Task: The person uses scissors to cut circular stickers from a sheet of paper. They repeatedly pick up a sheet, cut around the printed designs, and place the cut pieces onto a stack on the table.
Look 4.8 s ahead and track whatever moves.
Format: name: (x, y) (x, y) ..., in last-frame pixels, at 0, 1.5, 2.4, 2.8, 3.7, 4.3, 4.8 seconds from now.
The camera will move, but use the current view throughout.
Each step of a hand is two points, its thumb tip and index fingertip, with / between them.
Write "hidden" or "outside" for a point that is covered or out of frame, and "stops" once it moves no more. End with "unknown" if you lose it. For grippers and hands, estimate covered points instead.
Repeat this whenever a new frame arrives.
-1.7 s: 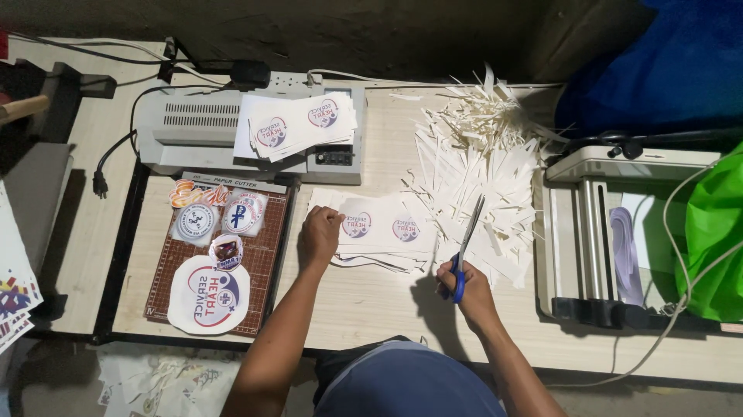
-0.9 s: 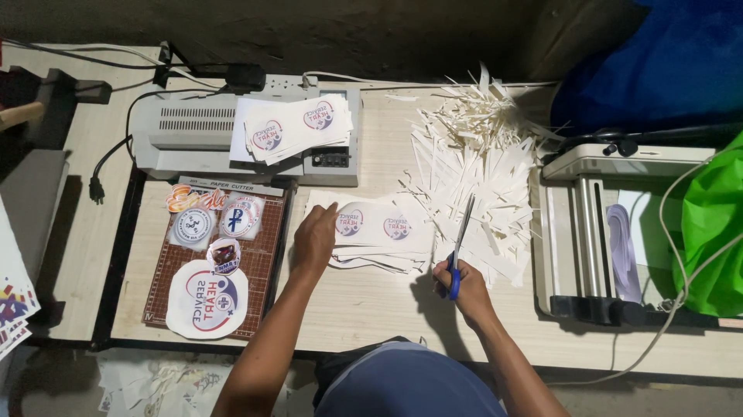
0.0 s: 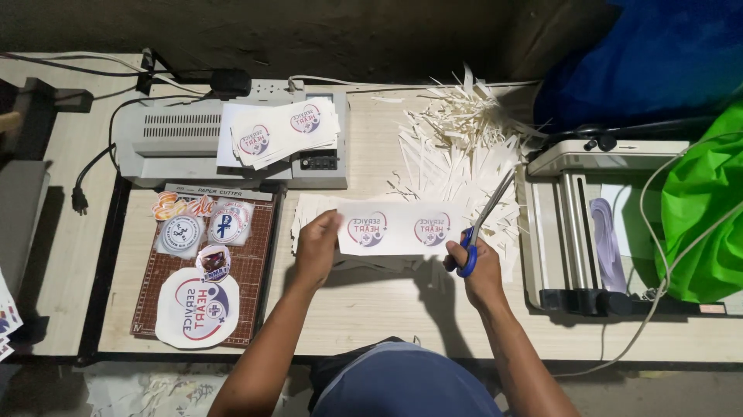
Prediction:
blue-handled scissors: (477, 227) (414, 249) (431, 237) (473, 209) (498, 213) (470, 225) (490, 194)
paper sheet with two heart logos: (398, 228) (341, 201) (366, 205) (386, 205) (425, 210) (395, 206) (403, 261)
left hand: (341, 216)/(349, 212) (397, 208)/(396, 198) (413, 223)/(410, 210) (419, 235)/(413, 216) (440, 387)/(450, 396) (401, 214)/(397, 203) (390, 242)/(407, 226)
right hand: (448, 244)/(454, 246) (397, 276)/(401, 281) (409, 258)/(413, 268) (444, 231)/(443, 229) (462, 227)/(466, 234) (435, 246)/(437, 245) (455, 227)/(461, 221)

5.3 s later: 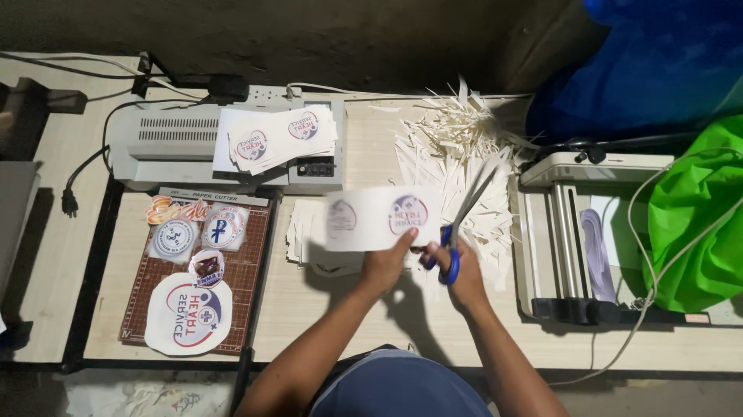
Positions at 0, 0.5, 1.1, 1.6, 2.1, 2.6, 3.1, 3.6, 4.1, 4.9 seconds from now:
blue-handled scissors: (457, 222) (417, 259) (419, 257) (423, 254) (438, 245) (473, 223) (434, 241) (413, 260) (413, 257) (422, 245)
paper sheet with two heart logos: (378, 218) (355, 207) (357, 206) (363, 205) (381, 210) (423, 224) (393, 179) (385, 166) (385, 167) (395, 184)
left hand: (415, 233)/(412, 224) (401, 213)/(398, 203) (405, 211)/(404, 203) (409, 213)/(408, 204) (425, 228)/(423, 221) (410, 253)/(407, 234) (398, 217)/(393, 205) (391, 210)/(386, 193) (392, 211)/(387, 193) (399, 227)/(392, 205)
right hand: (430, 243)/(436, 243) (398, 288)/(401, 285) (399, 284)/(404, 285) (404, 281)/(408, 286) (415, 266)/(420, 276) (443, 251)/(447, 249) (416, 265)/(416, 264) (397, 288)/(400, 290) (397, 282)/(404, 291) (400, 270)/(408, 279)

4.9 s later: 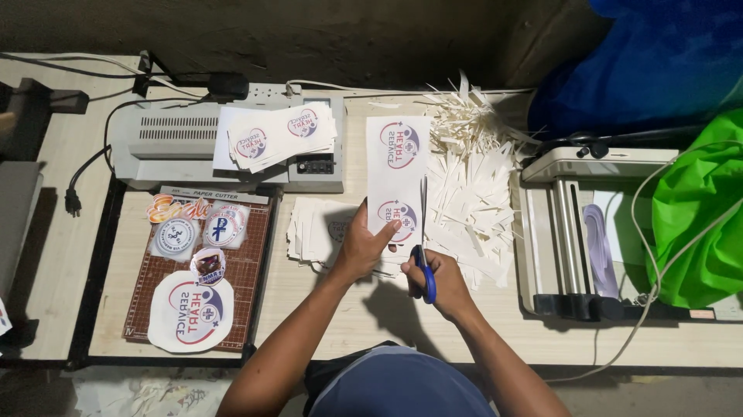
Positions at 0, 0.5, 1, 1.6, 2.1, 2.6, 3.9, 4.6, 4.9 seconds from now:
blue-handled scissors: (423, 241) (429, 233) (434, 226) (449, 215) (468, 202) (494, 180) (409, 255) (409, 248) (412, 249)
paper sheet with two heart logos: (396, 180) (402, 187) (407, 190) (419, 206) (425, 215) (428, 254) (375, 158) (379, 154) (384, 160)
left hand: (399, 223)/(392, 201) (403, 229)/(396, 205) (406, 233)/(402, 209) (415, 247)/(413, 224) (416, 254)/(414, 228) (396, 264)/(404, 240) (384, 202)/(377, 190) (389, 201)/(382, 188) (390, 205)/(382, 186)
right hand: (401, 266)/(409, 275) (407, 256)/(410, 263) (410, 243)/(409, 251) (425, 233)/(419, 232) (446, 223)/(444, 231) (463, 220)/(468, 207) (393, 285)/(398, 284) (394, 275)/(401, 283) (395, 277)/(401, 283)

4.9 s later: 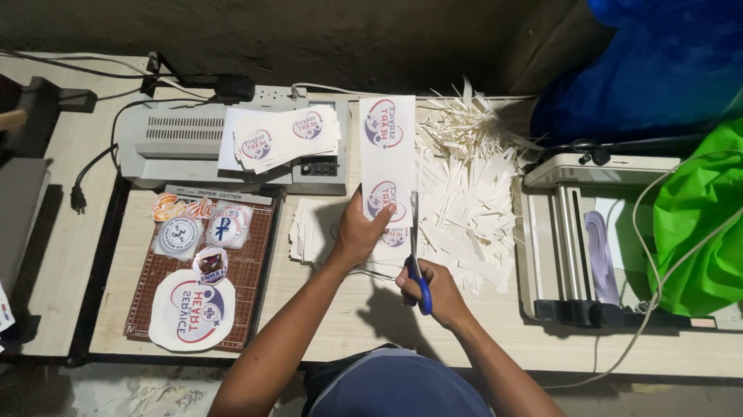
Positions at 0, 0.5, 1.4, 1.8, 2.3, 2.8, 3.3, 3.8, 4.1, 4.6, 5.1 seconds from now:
blue-handled scissors: (414, 251) (420, 240) (431, 227) (432, 226) (445, 218) (455, 216) (443, 246) (476, 216) (460, 233) (449, 241) (441, 247)
paper sheet with two heart logos: (388, 162) (396, 177) (405, 188) (407, 188) (418, 201) (429, 211) (408, 230) (390, 236) (321, 190) (274, 136) (281, 141)
left hand: (394, 207)/(386, 188) (401, 222)/(395, 202) (408, 235)/(405, 214) (409, 234)/(406, 213) (414, 247)/(414, 223) (427, 253)/(426, 231) (404, 227)/(405, 212) (363, 243)/(363, 237) (303, 207)/(299, 195) (261, 152)/(257, 149) (298, 201)/(295, 198)
right hand: (398, 279)/(403, 285) (400, 266)/(405, 273) (408, 246)/(408, 253) (407, 241)/(408, 255) (420, 237)/(415, 237) (431, 230)/(428, 233) (425, 278)/(423, 264) (447, 234)/(452, 229) (438, 251)/(439, 250) (427, 259)/(427, 259) (421, 266)/(421, 267)

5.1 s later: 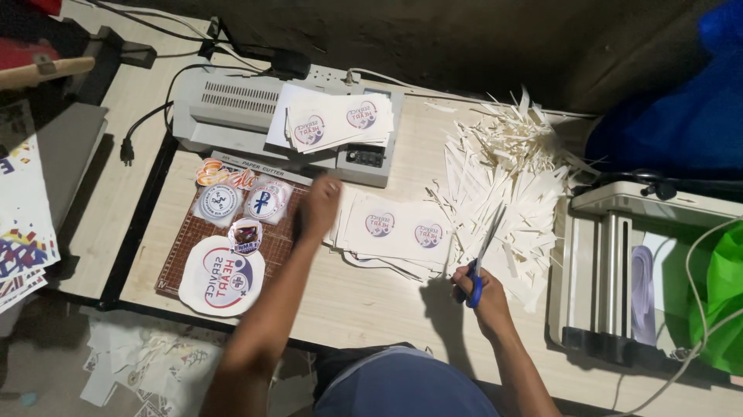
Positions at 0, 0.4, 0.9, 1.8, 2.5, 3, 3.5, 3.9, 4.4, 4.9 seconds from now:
blue-handled scissors: (481, 257) (476, 265) (473, 269) (499, 242) (485, 243) (441, 275) (446, 266) (447, 264) (456, 261) (477, 255)
paper sheet with two heart logos: (403, 229) (403, 229) (406, 231) (424, 245) (409, 243) (379, 208) (389, 208) (389, 208) (400, 208) (418, 213)
left hand: (341, 189)/(338, 186) (371, 224)/(370, 200) (373, 216)/(368, 213) (386, 219)/(394, 215) (448, 268)/(446, 259) (428, 219)/(426, 211) (437, 221)/(439, 216) (440, 220)/(442, 216) (447, 225)/(445, 217) (465, 238)/(462, 231)
right hand: (458, 273)/(456, 273) (452, 284)/(452, 283) (451, 287)/(450, 286) (471, 259)/(476, 269) (458, 263)/(458, 260) (423, 301)/(425, 296) (425, 291)/(428, 295) (427, 290)/(429, 295) (434, 284)/(437, 291) (450, 273)/(456, 284)

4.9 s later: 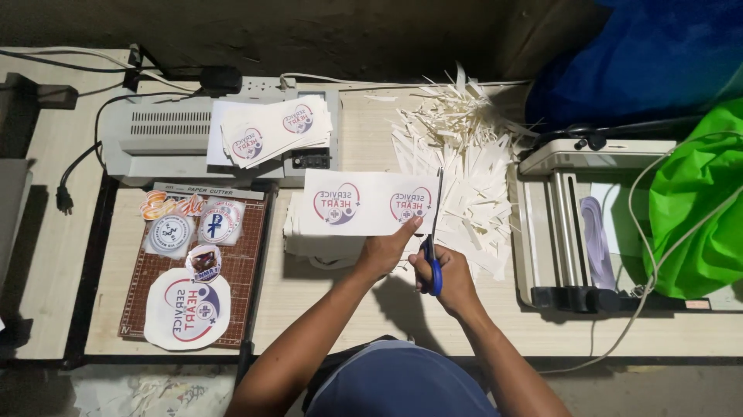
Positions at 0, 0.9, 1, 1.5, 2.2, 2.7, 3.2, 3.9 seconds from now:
blue-handled scissors: (433, 234) (487, 168) (496, 168) (473, 200) (406, 254) (409, 246) (415, 242) (435, 233)
paper sheet with two heart logos: (370, 203) (427, 232) (423, 217) (391, 201) (344, 200) (347, 200) (359, 202) (367, 204)
left hand: (418, 220)/(416, 213) (410, 273)/(416, 256) (402, 251)/(409, 245) (379, 232)/(384, 211) (384, 203)/(381, 194) (389, 205)/(388, 195) (397, 211)/(396, 204) (404, 225)/(402, 217)
right hand: (410, 257)/(418, 267) (449, 192)/(457, 184) (459, 192)/(466, 180) (440, 219)/(440, 217) (389, 284)/(394, 279) (393, 272)/(397, 278) (397, 267)/(403, 275) (412, 255)/(415, 260)

